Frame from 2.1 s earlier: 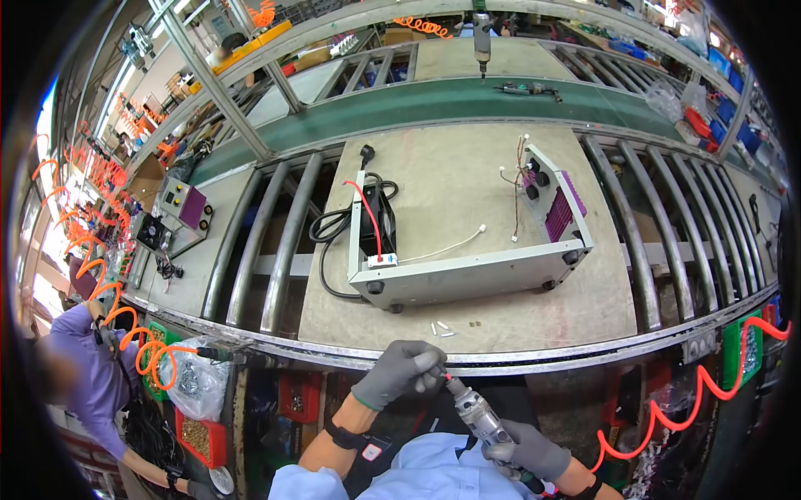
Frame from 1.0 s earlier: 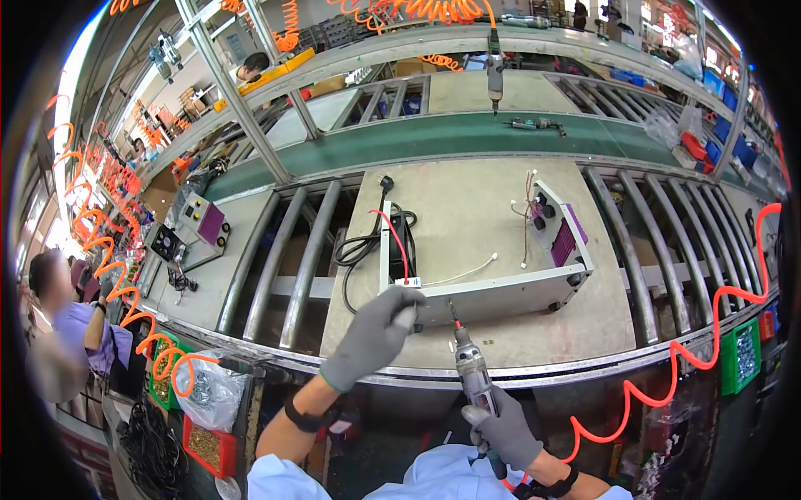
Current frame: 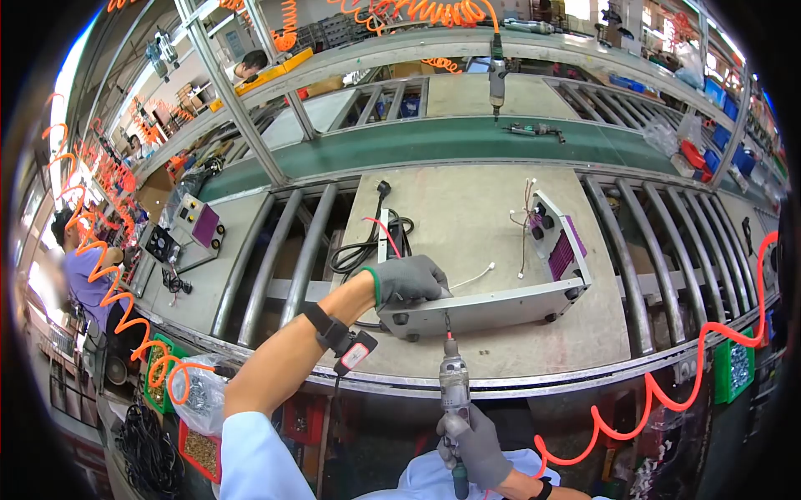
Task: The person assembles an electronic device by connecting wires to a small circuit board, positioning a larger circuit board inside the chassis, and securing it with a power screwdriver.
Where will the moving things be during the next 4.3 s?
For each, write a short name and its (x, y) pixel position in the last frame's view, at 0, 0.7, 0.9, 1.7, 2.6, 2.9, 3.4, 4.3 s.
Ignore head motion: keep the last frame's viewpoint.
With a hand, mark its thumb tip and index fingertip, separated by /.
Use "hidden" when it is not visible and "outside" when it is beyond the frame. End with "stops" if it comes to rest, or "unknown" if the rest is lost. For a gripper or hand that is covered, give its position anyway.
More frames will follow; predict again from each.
silver pneumatic screwdriver: (454, 395) (519, 409) (532, 413) (507, 437) (532, 403) (533, 391) (531, 384) (525, 385)
small white standoff: (457, 353) (457, 353) (457, 353) (457, 353) hidden hidden (509, 295) (506, 314)
small metal screw: hidden hidden hidden (470, 387) (511, 343) (517, 327) (511, 320) (511, 334)
left hand: (445, 299)/(441, 304) (488, 346)/(489, 339) (490, 352)/(490, 346) (472, 375)/(469, 383) (457, 358)/(458, 351) (486, 322)/(493, 311) (512, 279)/(507, 285) (520, 310)/(513, 316)
right hand: (446, 419)/(446, 424) (507, 433)/(510, 429) (519, 437)/(523, 431) (502, 463)/(506, 449) (523, 426)/(526, 421) (524, 411)/(527, 409) (522, 403)/(526, 403) (525, 400)/(518, 403)

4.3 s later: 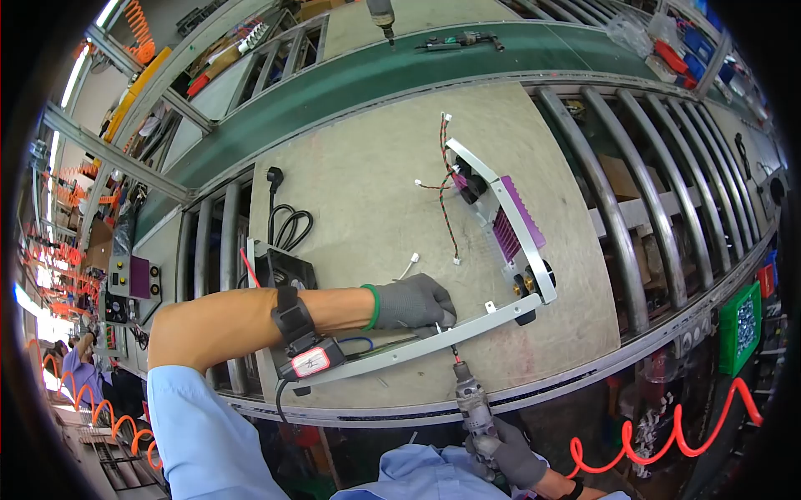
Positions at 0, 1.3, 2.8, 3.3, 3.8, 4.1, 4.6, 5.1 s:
silver pneumatic screwdriver: (476, 414) (480, 412) (465, 452) (462, 441) (459, 443) (459, 445) (458, 447) (455, 459)
small metal screw: hidden hidden (412, 412) (415, 392) (411, 395) (409, 404) (406, 408) (404, 418)
left hand: (456, 323)/(450, 326) (427, 318)/(425, 311) (404, 400)/(411, 405) (391, 398)/(387, 387) (387, 396)/(387, 386) (394, 400)/(411, 396) (388, 404)/(400, 397) (391, 406)/(399, 408)
right hand: (473, 441)/(471, 432) (469, 441)/(477, 431) (467, 485)/(475, 463) (458, 472)/(465, 453) (457, 476)/(466, 455) (457, 478)/(466, 456) (457, 480)/(466, 455) (457, 489)/(460, 470)

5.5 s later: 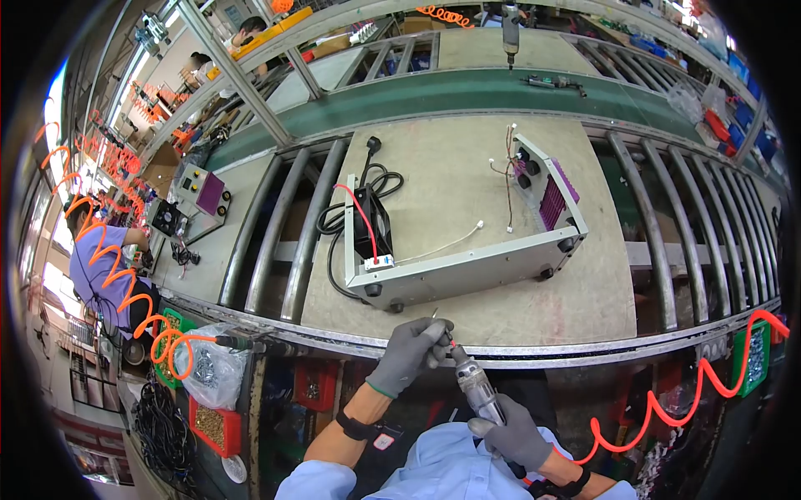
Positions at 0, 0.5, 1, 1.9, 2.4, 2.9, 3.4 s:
silver pneumatic screwdriver: (481, 394) (482, 382) (499, 389) (493, 388) (486, 379) stops
small metal screw: (447, 331) (451, 316) (469, 322) (462, 324) (460, 319) stops
left hand: (441, 323)/(449, 330) (429, 317)/(425, 311) (421, 258)/(421, 251) (468, 272)/(460, 272) (455, 295)/(449, 295) (454, 294)/(452, 290) (457, 297)/(452, 299)
right hand: (470, 425)/(479, 414) (470, 411)/(478, 401) (488, 420)/(498, 408) (483, 415)/(497, 400) (480, 409)/(488, 398) stops

